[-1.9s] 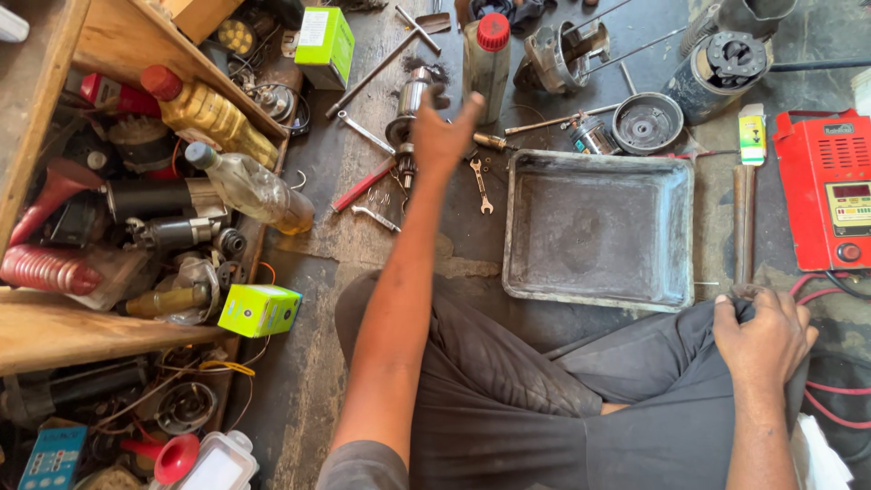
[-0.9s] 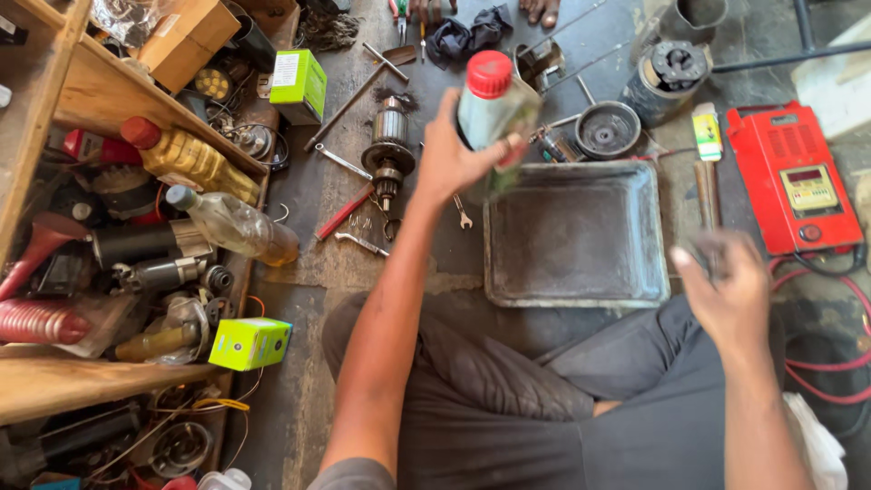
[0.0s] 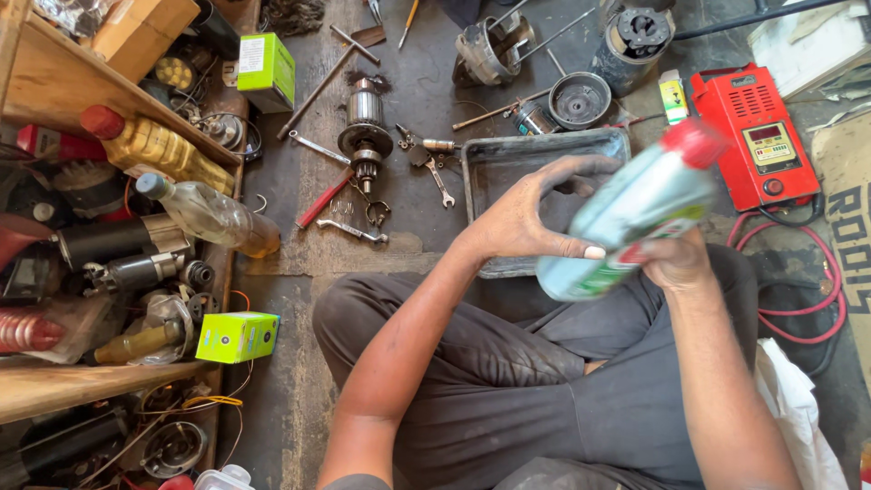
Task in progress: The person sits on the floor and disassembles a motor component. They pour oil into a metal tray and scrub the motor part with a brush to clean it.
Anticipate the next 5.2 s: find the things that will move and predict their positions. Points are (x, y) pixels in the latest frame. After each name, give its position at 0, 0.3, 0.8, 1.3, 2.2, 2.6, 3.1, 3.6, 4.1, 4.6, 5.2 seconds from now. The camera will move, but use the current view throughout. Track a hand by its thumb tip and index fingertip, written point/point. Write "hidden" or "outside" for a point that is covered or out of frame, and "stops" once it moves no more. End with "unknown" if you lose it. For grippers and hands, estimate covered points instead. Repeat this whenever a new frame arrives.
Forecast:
silver oil bottle with green label and red cap: (629, 218) (690, 190) (624, 187) (544, 177) (260, 161) (253, 146) stops
gold oil bottle: (163, 154) (163, 154) (163, 154) (163, 154) (163, 154) (163, 154) (163, 154) (163, 154) (151, 172) (97, 244) (362, 176)
red cap of the gold bottle: (101, 121) (101, 121) (101, 121) (101, 121) (101, 121) (101, 121) (101, 121) (101, 121) (72, 173) (19, 276) (349, 167)
left hand: (594, 260)/(614, 166) (604, 262)/(628, 179) (572, 244)/(582, 161) (545, 223)/(524, 152) (285, 156)/(231, 167) (302, 158)/(250, 186) (101, 186)/(49, 170) (159, 196)/(110, 139) (146, 199)/(113, 171) (78, 232)/(14, 282) (404, 191)/(325, 167)
right hand: (645, 246)/(639, 182) (720, 221)/(680, 173) (644, 213)/(654, 156) (554, 204)/(567, 158) (588, 219)/(585, 203) (583, 220)/(578, 208) (585, 221)/(580, 210) (584, 223)/(581, 214) (576, 231)/(574, 220) (574, 235)/(571, 223) (577, 197)/(574, 183)

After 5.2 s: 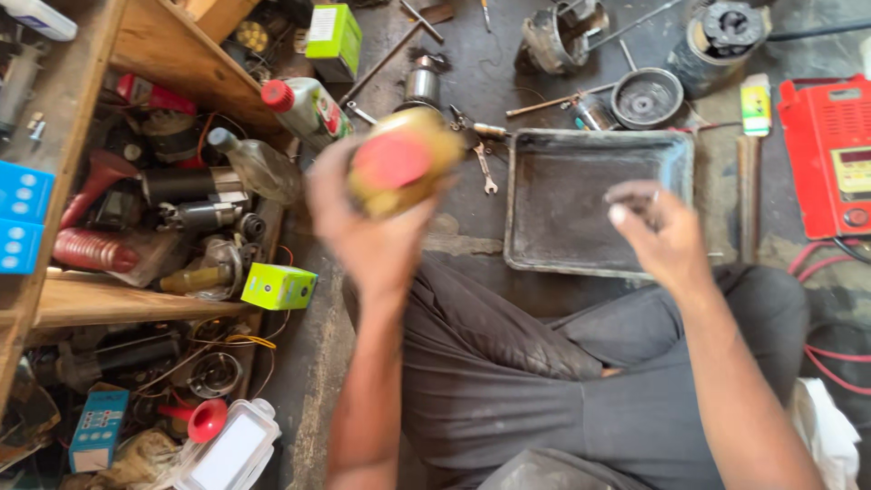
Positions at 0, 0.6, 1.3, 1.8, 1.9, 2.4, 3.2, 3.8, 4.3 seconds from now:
gold oil bottle: (404, 166) (597, 199) (602, 203) (599, 205) (596, 207) (606, 213) (631, 206) (700, 202) (702, 204)
red cap of the gold bottle: (391, 161) (621, 187) (627, 188) (626, 190) (612, 195) (634, 194) (679, 210) hidden hidden
left hand: (440, 190)/(367, 158) (615, 230)/(597, 167) (614, 238)/(600, 170) (614, 240)/(601, 176) (613, 242)/(601, 176) (614, 247)/(603, 180) (616, 229)/(589, 140) (499, 136)/(494, 128) (500, 136)/(498, 130)
right hand: (618, 215)/(618, 199) (610, 206)/(615, 173) (627, 211)/(660, 186) (624, 212)/(651, 181) (616, 220)/(603, 190) (649, 217)/(623, 199) (627, 238)/(649, 188) (702, 234)/(714, 179) (698, 234)/(711, 187)

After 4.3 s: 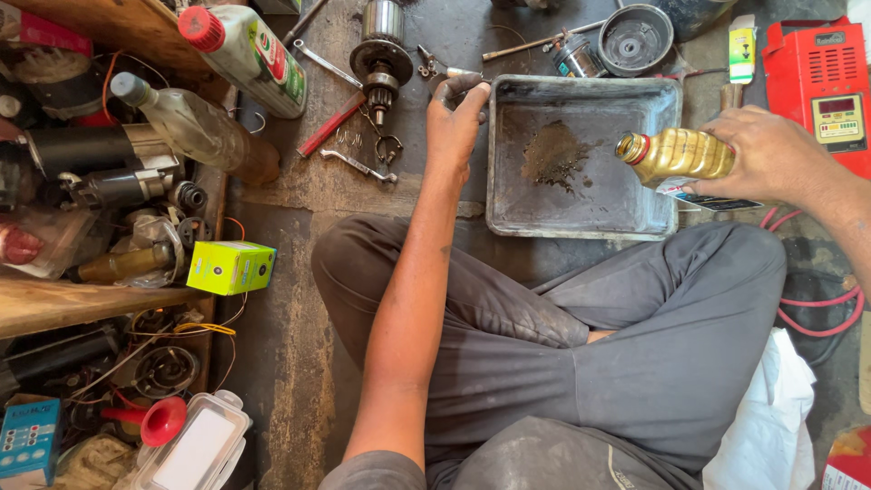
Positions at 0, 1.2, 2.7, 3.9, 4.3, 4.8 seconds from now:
left hand: (483, 87)/(479, 79) (492, 89)/(489, 81) (498, 90)/(493, 84) stops
right hand: (691, 192)/(706, 141) (702, 196)/(707, 145) (710, 198)/(709, 141) (720, 200)/(720, 144) stops

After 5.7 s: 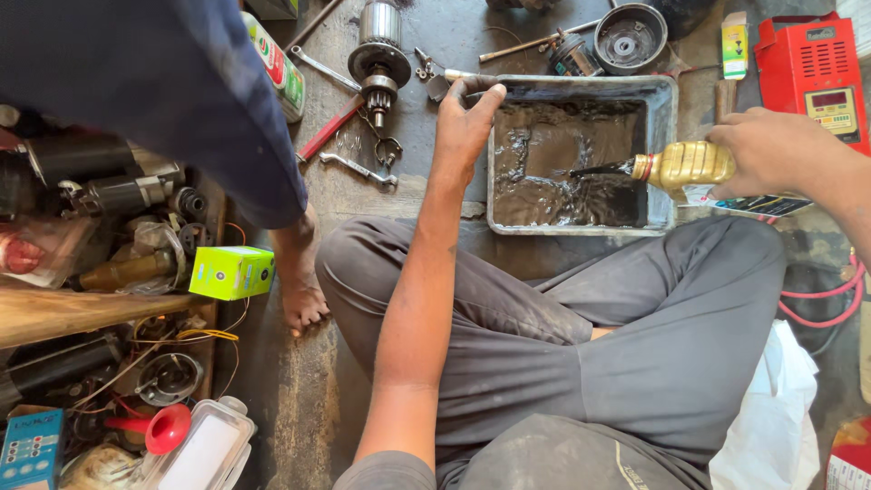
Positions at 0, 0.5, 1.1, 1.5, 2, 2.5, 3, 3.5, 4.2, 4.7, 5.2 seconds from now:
gold oil bottle: (704, 170) (702, 169) (702, 171) (695, 169) (679, 162) (674, 226) (665, 257) (659, 268) (649, 288) (652, 276) (645, 277)
red cap of the gold bottle: hidden hidden hidden hidden (745, 169) (800, 222) (768, 252) (754, 273) (751, 292) (752, 277) (735, 290)
left hand: (498, 88)/(495, 83) (498, 88)/(494, 83) (500, 91)/(496, 86) (501, 93)/(498, 89) (583, 168)/(562, 110) (637, 271)/(635, 193) (629, 289)/(645, 214) (625, 298)/(648, 226) (623, 309)/(647, 248) (623, 301)/(645, 236) (613, 301)/(638, 235)
right hand: (718, 196)/(716, 141) (719, 196)/(719, 143) (719, 197)/(721, 148) (704, 195)/(707, 145) (674, 191)/(702, 137) (812, 232)/(801, 198) (775, 279)/(774, 243) (748, 285)/(766, 255) (757, 285)/(760, 261) (767, 297)/(822, 238) (730, 298)/(772, 239)

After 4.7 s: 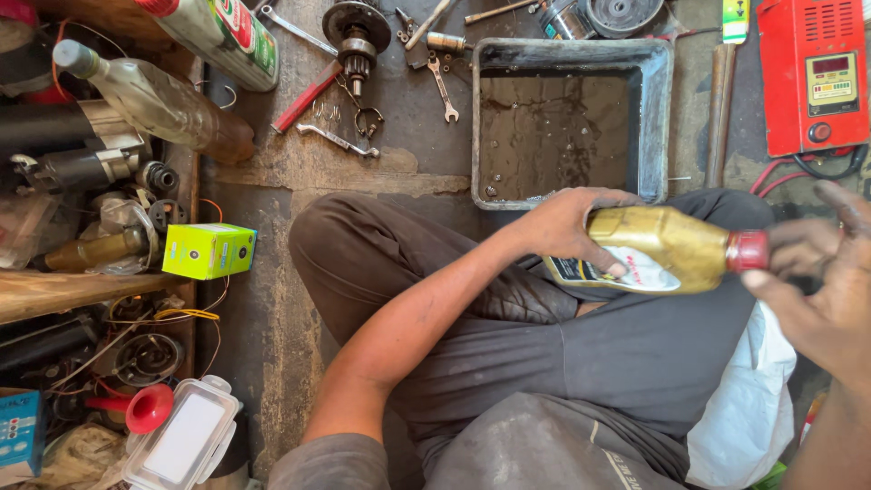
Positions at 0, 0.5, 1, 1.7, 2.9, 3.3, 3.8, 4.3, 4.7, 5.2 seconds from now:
gold oil bottle: (645, 250) (637, 252) (637, 246) (647, 261) (183, 223) (251, 243) stops
red cap of the gold bottle: (747, 250) (730, 264) (736, 255) (742, 283) (112, 225) (213, 254) stops
steel motor armature with pinion gear: (357, 26) (357, 26) (357, 26) (357, 26) (357, 26) (357, 26) outside outside (353, 17) (539, 81)
worn white toothbrush: (427, 23) (427, 23) (427, 23) (427, 23) (427, 23) (427, 23) (427, 23) outside outside (680, 124)
left hand: (615, 277)/(640, 209) (605, 277)/(632, 208) (606, 276)/(631, 203) (615, 284)/(646, 207) (225, 242)/(135, 244) (272, 276)/(198, 294) (358, 23)/(311, 23) (371, 27)/(357, 53) (371, 27)/(378, 55) (533, 122)/(505, 123)
right hand: (761, 271)/(821, 209) (724, 273)/(770, 211) (725, 274)/(754, 214) (718, 278)/(740, 252) (625, 177)/(634, 148) (617, 189)/(618, 169) (598, 180)/(600, 165) outside outside (671, 150)/(672, 132)

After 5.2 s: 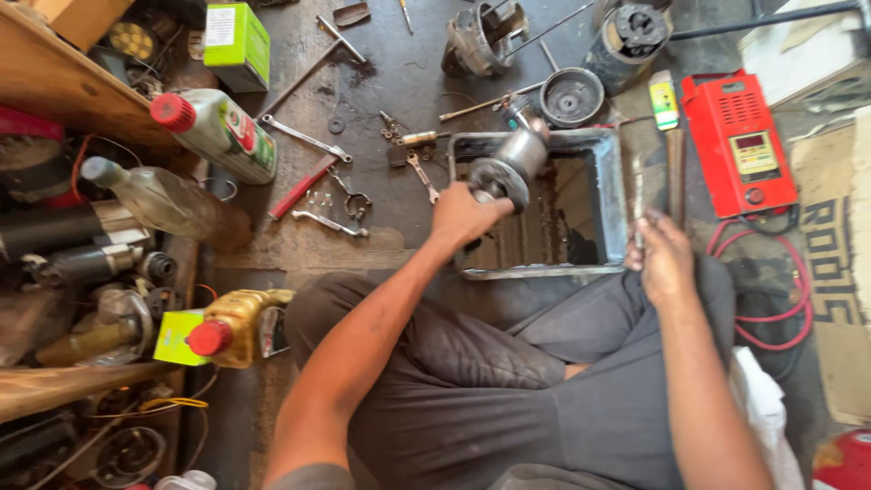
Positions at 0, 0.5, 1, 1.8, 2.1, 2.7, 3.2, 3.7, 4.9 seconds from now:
steel motor armature with pinion gear: (509, 169) (539, 196) (539, 204) (552, 207) (552, 204) (550, 201) (541, 201) (542, 195) (554, 204)
worn white toothbrush: (638, 201) (592, 219) (582, 244) (600, 217) (587, 225) (598, 236) (585, 216) (571, 215) (591, 215)
left hand: (507, 205)/(483, 205) (529, 230)/(501, 218) (519, 244)/(496, 203) (557, 232)/(528, 212) (560, 231)/(527, 210) (555, 210)/(532, 183) (533, 225)/(514, 201) (535, 219)/(517, 186) (557, 242)/(531, 206)
right hand: (637, 222)/(635, 204) (603, 237)/(611, 233) (579, 252)/(591, 246) (614, 230)/(618, 225) (597, 230)/(598, 223) (602, 244)/(609, 240) (597, 227)/(600, 217) (577, 219)/(578, 212) (604, 222)/(607, 214)

